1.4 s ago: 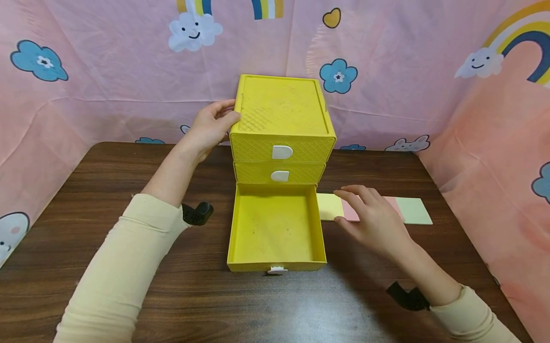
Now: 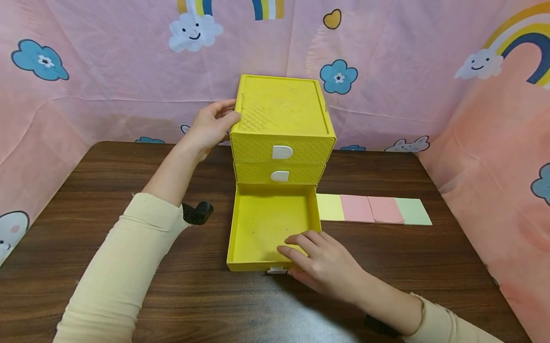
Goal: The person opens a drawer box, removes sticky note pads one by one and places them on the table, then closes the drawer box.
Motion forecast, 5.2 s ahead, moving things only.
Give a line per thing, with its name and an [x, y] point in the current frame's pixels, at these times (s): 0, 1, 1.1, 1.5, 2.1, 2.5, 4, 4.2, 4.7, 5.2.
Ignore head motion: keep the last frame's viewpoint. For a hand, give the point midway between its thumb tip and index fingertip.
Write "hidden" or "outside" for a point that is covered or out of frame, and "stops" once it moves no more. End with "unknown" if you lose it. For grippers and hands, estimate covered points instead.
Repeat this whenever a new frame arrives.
yellow plastic drawer: [276, 231] [276, 231] [276, 231] [276, 231] [276, 231] [276, 230] [276, 220] [277, 218] [277, 213] [276, 207]
right hand: [276, 259] [264, 275] [265, 272] [266, 271] [268, 270] [269, 268] [269, 249] [270, 245] [271, 236] [271, 225]

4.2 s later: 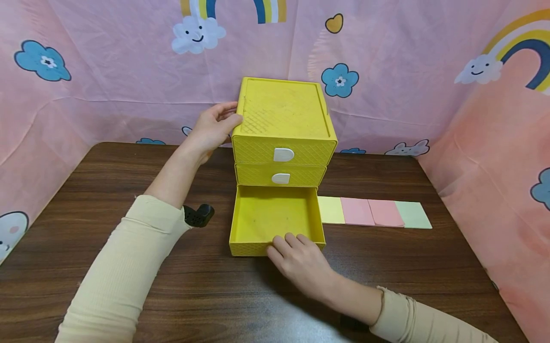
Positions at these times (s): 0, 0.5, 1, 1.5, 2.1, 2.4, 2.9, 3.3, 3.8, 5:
yellow plastic drawer: [278, 220] [278, 216] [277, 209] [276, 203] [272, 198] [271, 196] stops
right hand: [271, 247] [272, 238] [272, 227] [269, 215] [269, 204] [268, 200] [268, 196] stops

